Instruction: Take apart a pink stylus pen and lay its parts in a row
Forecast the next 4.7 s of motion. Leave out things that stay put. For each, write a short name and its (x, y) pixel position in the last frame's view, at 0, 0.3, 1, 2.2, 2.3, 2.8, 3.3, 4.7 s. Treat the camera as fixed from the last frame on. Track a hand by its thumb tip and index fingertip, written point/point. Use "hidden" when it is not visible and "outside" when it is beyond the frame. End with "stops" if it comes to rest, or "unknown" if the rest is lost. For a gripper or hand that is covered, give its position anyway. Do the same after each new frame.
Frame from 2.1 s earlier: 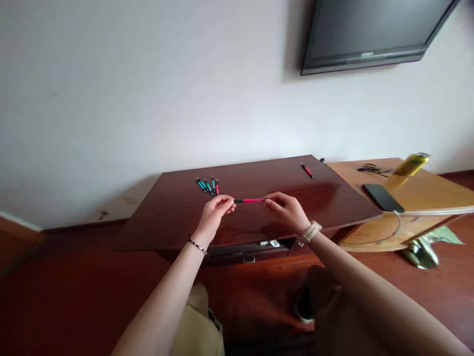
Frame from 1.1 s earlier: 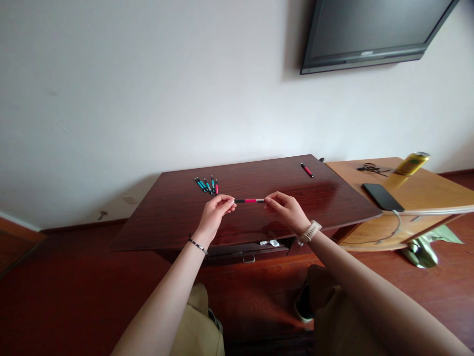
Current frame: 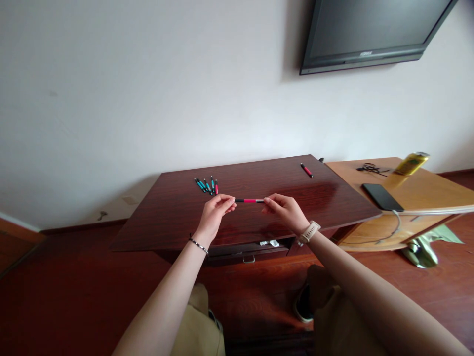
pink and black stylus pen: (250, 201) (251, 200) (251, 201) (251, 202) (251, 202) (251, 208) (249, 206) (235, 211)
right hand: (266, 200)/(264, 207) (264, 204)/(264, 200) (266, 198)/(265, 209) (260, 206)/(255, 202) (259, 207)/(255, 206) (259, 207)/(252, 218) (254, 211)/(252, 211) (237, 238)/(232, 231)

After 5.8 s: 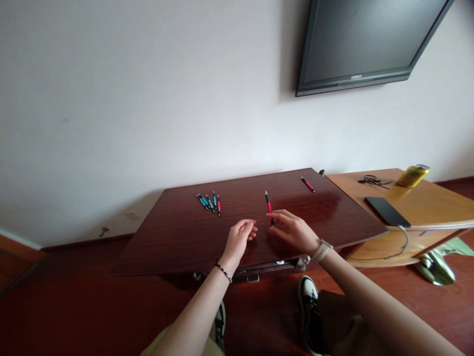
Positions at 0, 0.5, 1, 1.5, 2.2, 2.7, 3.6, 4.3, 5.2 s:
pink and black stylus pen: (269, 208) (304, 187) (301, 189) (304, 188) stops
left hand: (254, 222)/(256, 224) (254, 226)/(257, 228) (254, 227)/(256, 229) (253, 228)/(256, 231) (256, 231)/(259, 233) (258, 232)/(261, 233) (257, 233)/(262, 235) (257, 233)/(261, 235) (250, 232)/(254, 232)
right hand: (274, 229)/(267, 216) (306, 199)/(305, 194) (304, 193)/(304, 189) (311, 197)/(311, 193) (310, 195)/(312, 196) (308, 195)/(311, 195) (308, 194)/(312, 194) (310, 193)/(313, 194) (312, 202)/(314, 203)

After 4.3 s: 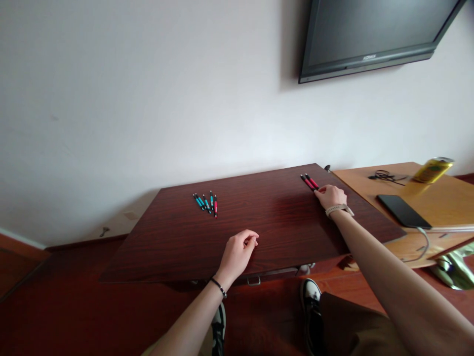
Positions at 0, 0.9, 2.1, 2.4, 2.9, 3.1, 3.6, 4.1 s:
pink and black stylus pen: (216, 206) (216, 206) (215, 206) (218, 205) (251, 214) (256, 227) (242, 226) (247, 230)
left hand: (255, 238)/(260, 240) (248, 237)/(252, 237) (217, 216)/(214, 220) (214, 216)/(213, 219) (232, 224)/(233, 225) (238, 232)/(239, 234) (224, 227)/(224, 225) (226, 230)/(225, 229)
right hand: (315, 192)/(319, 193) (317, 201)/(319, 202) (254, 255)/(254, 258) (251, 255)/(251, 258) (259, 231)/(259, 225) (270, 222)/(268, 222) (265, 223)/(264, 223) (267, 218)/(270, 238)

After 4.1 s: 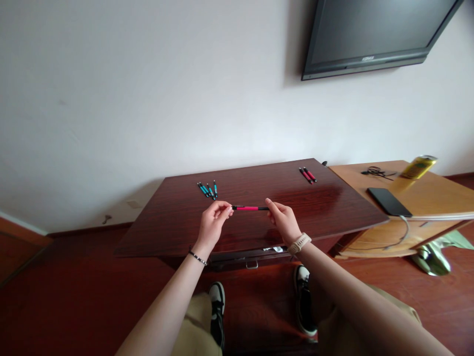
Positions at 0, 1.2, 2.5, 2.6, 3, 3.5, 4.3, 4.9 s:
left hand: (232, 209)/(230, 209) (232, 206)/(230, 205) (229, 203)/(224, 216) (228, 202)/(222, 217) (223, 200)/(217, 215) (221, 212)/(222, 212) stops
right hand: (268, 200)/(270, 218) (265, 203)/(265, 204) (262, 205)/(262, 205) (262, 205)/(261, 206) (263, 205)/(263, 205) stops

